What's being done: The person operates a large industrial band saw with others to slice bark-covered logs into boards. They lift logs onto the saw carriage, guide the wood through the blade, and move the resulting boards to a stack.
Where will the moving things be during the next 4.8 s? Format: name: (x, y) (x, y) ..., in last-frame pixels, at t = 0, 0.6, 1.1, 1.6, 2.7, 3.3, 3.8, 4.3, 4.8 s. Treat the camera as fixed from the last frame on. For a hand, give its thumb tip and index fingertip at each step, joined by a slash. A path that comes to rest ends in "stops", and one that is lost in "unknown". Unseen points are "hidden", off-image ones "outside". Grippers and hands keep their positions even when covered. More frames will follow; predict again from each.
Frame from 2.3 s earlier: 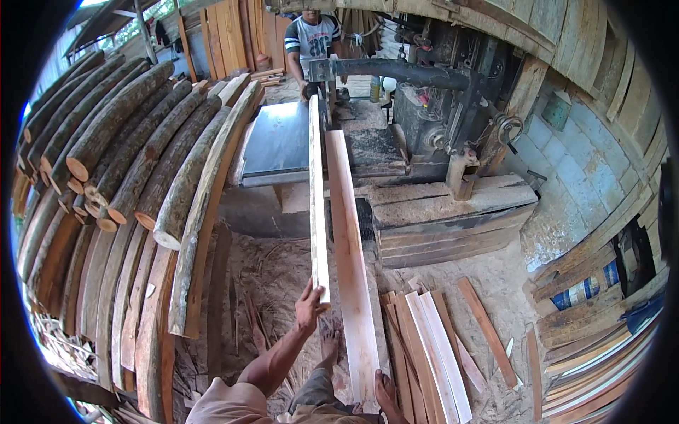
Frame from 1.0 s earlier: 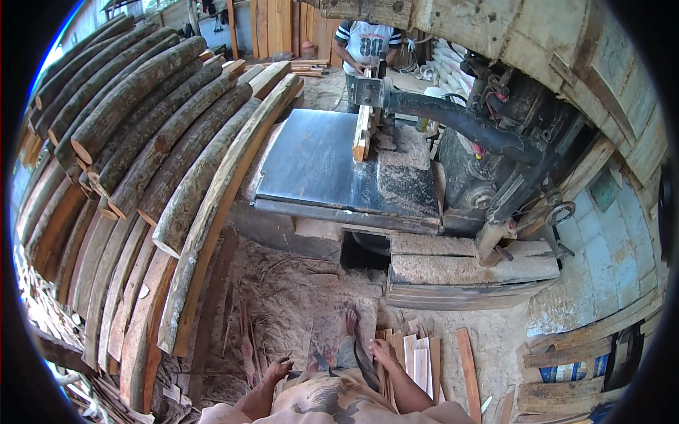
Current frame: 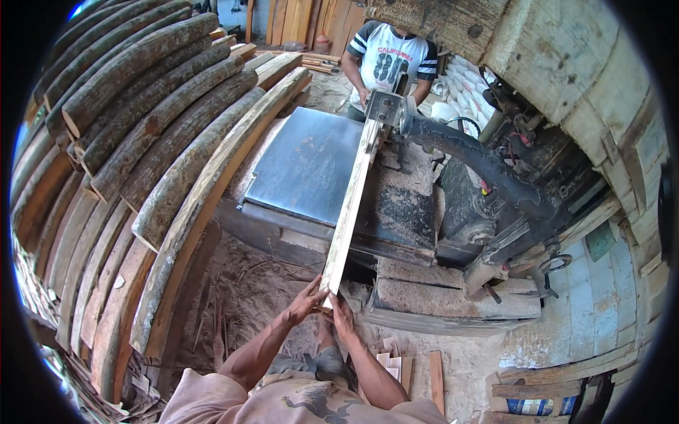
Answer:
pale bark-edged timber slab: (352, 201) (327, 297) (312, 355) (349, 194) (349, 194) (356, 173) (345, 226) (319, 354) outside
wide pale sawn board: hidden hidden (334, 329) (342, 354) (388, 385) hidden hidden hidden hidden
thin sawn board: hidden hidden hidden hidden hidden (357, 187) (351, 222) (333, 314) (368, 410)
left hand: (328, 290)/(321, 277) (299, 384)/(294, 363) outside/(285, 410) (339, 313)/(333, 297) (254, 353)/(253, 348) (339, 234)/(331, 230) (329, 318)/(320, 299) (308, 401)/(303, 377) outside
right hand: (334, 295)/(333, 289) (306, 390)/(309, 374) outside outside (341, 362)/(343, 361) (350, 245)/(350, 244) (330, 331)/(323, 324) (311, 414)/(304, 411) outside

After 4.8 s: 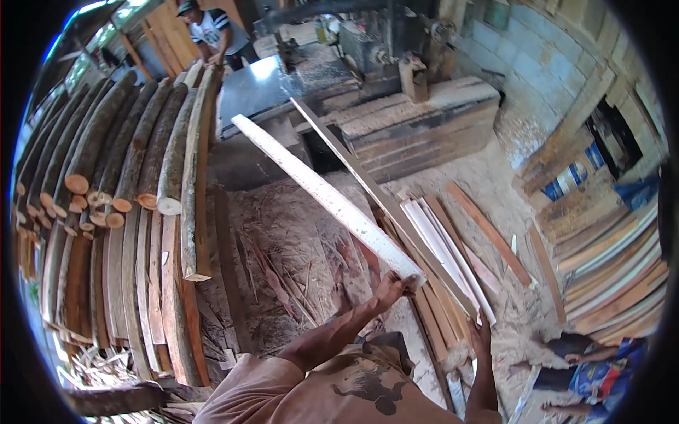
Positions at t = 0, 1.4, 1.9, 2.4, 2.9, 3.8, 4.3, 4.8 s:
bark-edged squared log: (196, 164) (207, 173) (229, 151) (240, 147) (247, 40) stops
left hand: (411, 280)/(413, 279) (217, 289)/(224, 275) (246, 295)/(257, 289) (251, 283)/(262, 265) (305, 299)/(314, 296) (321, 376)/(326, 374) (320, 370)/(322, 369) (329, 353)/(329, 354)
right hand: (468, 318)/(478, 307) (328, 219)/(331, 219) (334, 214)/(340, 218) (362, 163)/(364, 167) (372, 191)/(374, 194) (363, 275)/(365, 274) (444, 356)/(443, 359) (423, 323)/(421, 323)

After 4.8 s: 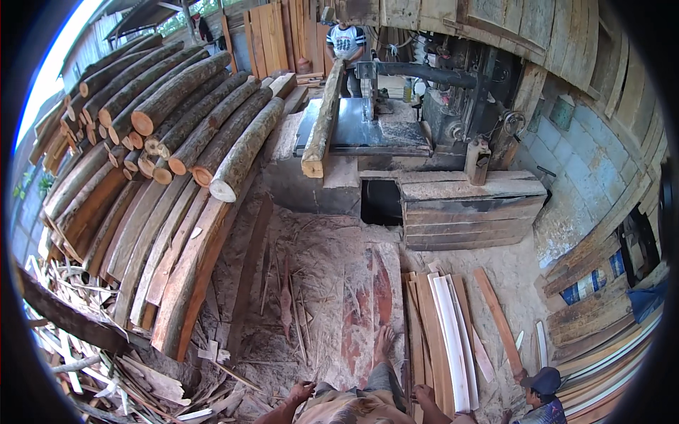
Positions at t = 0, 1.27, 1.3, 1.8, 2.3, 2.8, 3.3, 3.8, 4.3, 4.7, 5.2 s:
bark-edged squared log: (326, 114) (326, 114) (326, 114) (326, 114) (326, 114) (326, 114) (326, 114) (326, 114) (326, 114) (353, 108) (353, 122)
left hand: (315, 383)/(314, 384) (323, 241)/(323, 246) (322, 239)/(321, 243) (337, 347)/(333, 349) (312, 287)/(312, 291) (315, 271)/(314, 276) (330, 224)/(329, 229) (335, 205)/(334, 210) (338, 175)/(335, 181) (337, 195)/(335, 202) (334, 230)/(340, 241)
right hand: (415, 386)/(413, 386) (408, 279)/(406, 282) (408, 276)/(407, 279) (414, 300)/(412, 303) (404, 298)/(401, 300) (387, 283)/(389, 287) (392, 224)/(391, 227) (392, 227)/(393, 232) (387, 214)/(386, 218) (369, 181)/(366, 193) (365, 207)/(362, 220)

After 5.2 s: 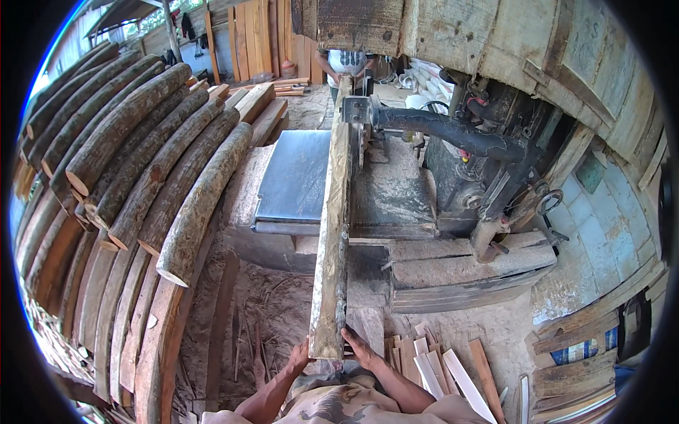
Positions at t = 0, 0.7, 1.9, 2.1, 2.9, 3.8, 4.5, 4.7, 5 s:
bark-edged squared log: (333, 217) (318, 318) outside outside outside outside (321, 172) stops
thin ragged wood offcut: hidden (372, 219) (372, 219) (372, 219) (372, 219) (372, 219) (362, 229) (347, 300) outside
left hand: (307, 339)/(315, 346) (311, 407)/(300, 388) outside outside outside outside (281, 346)/(292, 344) (329, 343)/(330, 340) outside
right hand: (345, 332)/(342, 329) (337, 402)/(337, 388) unknown

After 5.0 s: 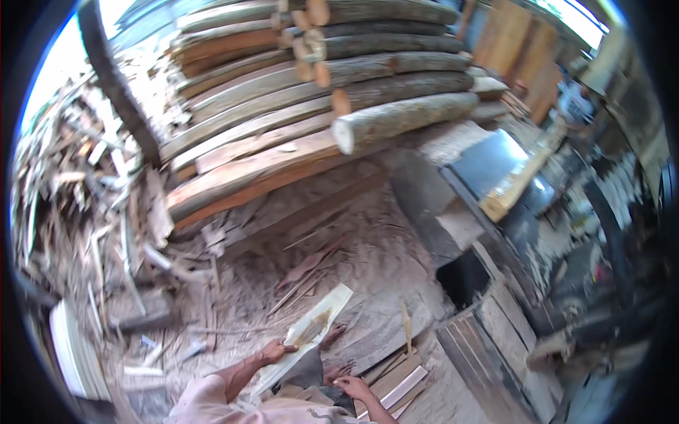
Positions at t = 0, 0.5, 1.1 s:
left hand: (297, 348)/(295, 349) (71, 237)/(77, 208) (255, 372)/(256, 365)
right hand: (337, 383)/(341, 381) (374, 378)/(376, 376) (326, 421)/(326, 420)

